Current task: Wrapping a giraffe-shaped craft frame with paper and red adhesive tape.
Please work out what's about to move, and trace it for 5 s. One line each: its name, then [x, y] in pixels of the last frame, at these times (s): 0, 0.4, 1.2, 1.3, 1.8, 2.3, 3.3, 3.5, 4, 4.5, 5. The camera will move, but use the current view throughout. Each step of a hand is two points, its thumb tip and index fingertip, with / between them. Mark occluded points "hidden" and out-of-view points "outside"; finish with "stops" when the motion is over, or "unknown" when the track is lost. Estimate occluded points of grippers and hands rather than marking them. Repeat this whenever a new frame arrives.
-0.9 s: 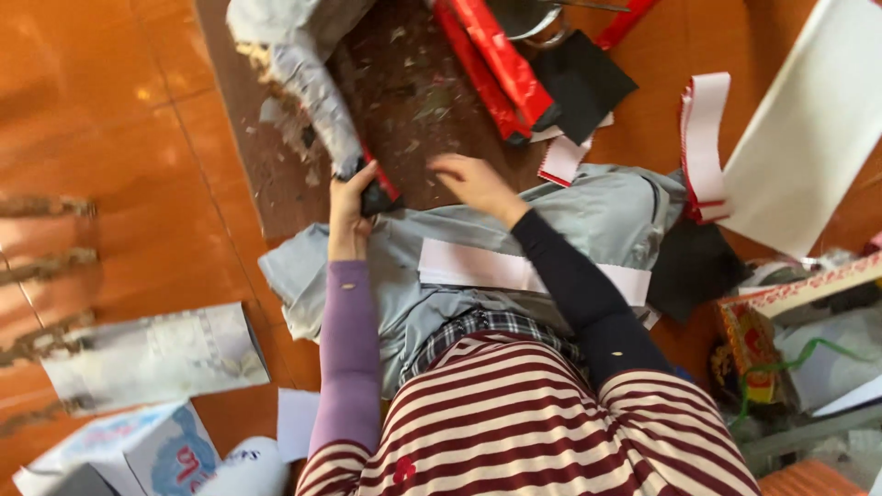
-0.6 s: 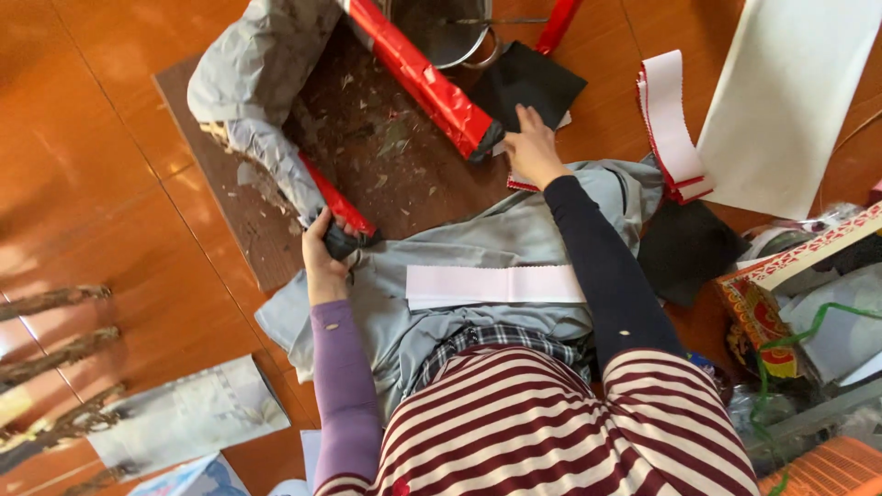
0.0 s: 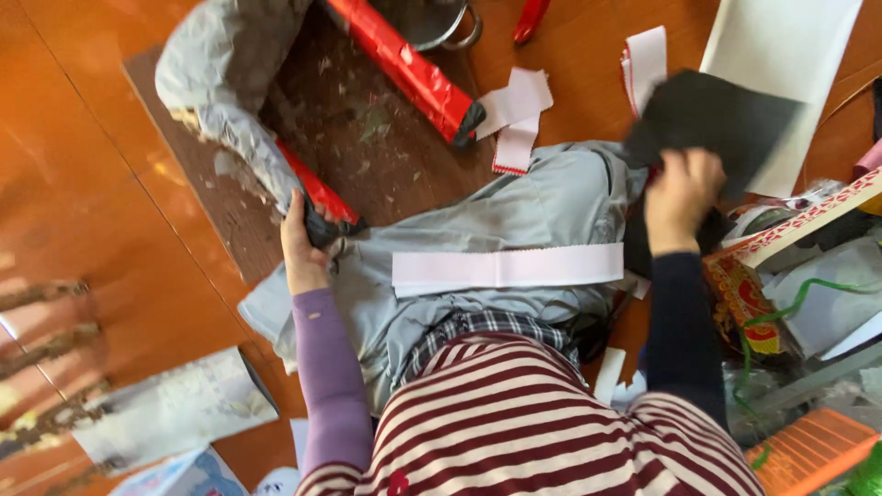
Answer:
paper-wrapped giraffe frame with red legs: [248, 41] [230, 125] [217, 39] [219, 31] outside [221, 13] [237, 60] [244, 60] [244, 75] [244, 75] [246, 95]
black paper sheet: [714, 127] [672, 232] stops
long red tape strip with white backing: [507, 267] [507, 267] [515, 264] [503, 258] [488, 88] [491, 81] [427, 140] [429, 147] [425, 142] [432, 141] [439, 141]
left hand: [293, 191]/[310, 200] [299, 186]/[315, 198] [300, 184]/[313, 197] [301, 185]/[313, 196] [295, 184]/[315, 197] [291, 182]/[310, 194] [246, 207]/[285, 192] [300, 202]/[311, 203] [306, 204]/[314, 199] [304, 206]/[277, 203] [314, 196]/[305, 179]
right hand: [667, 167]/[664, 158] [508, 245]/[493, 229] [431, 256]/[428, 250] [431, 240]/[422, 233] outside [424, 28]/[401, 16] [321, 216]/[285, 215] [322, 219]/[287, 209] [347, 180]/[343, 175] [349, 175]/[353, 170] [350, 176]/[351, 172]

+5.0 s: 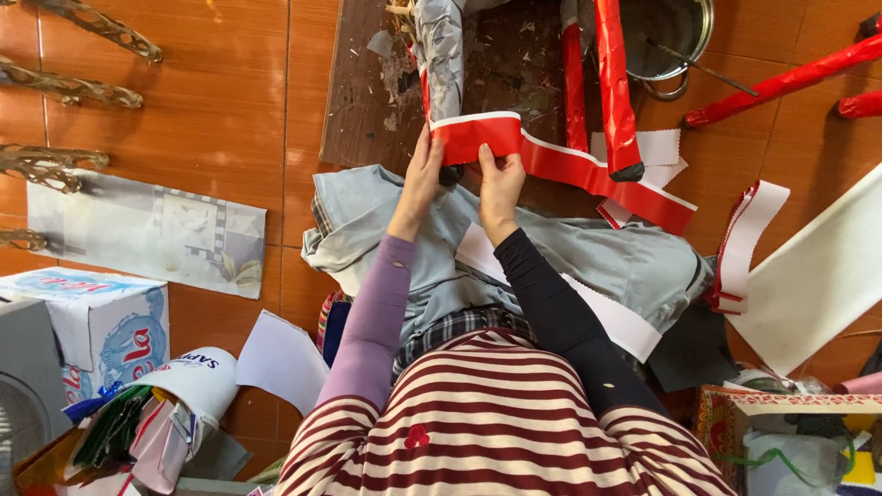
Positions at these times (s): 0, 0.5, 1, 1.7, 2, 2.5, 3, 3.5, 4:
paper-wrapped giraffe frame with red legs: [462, 14] outside [466, 15] [486, 3] outside [489, 5] [490, 9] [495, 12] [505, 4]
long red tape strip with white backing: [558, 164] [557, 164] [560, 173] [382, 135] [459, 29] [490, 73] [486, 160] [484, 134] [467, 136]
left hand: [438, 137]/[434, 117] [463, 148]/[451, 131] [423, 136]/[463, 139] [360, 106]/[308, 87] [494, 88]/[521, 39] [463, 146]/[428, 108] [467, 155]/[439, 122] [460, 149]/[439, 121] [453, 148]/[411, 105]
right hand: [486, 143]/[485, 140] [493, 142]/[488, 148] [433, 120]/[439, 131] [437, 123]/[453, 113] [461, 142]/[457, 117] [488, 125]/[484, 122] [513, 161]/[499, 159] [447, 124]/[437, 135] [441, 118]/[431, 121]

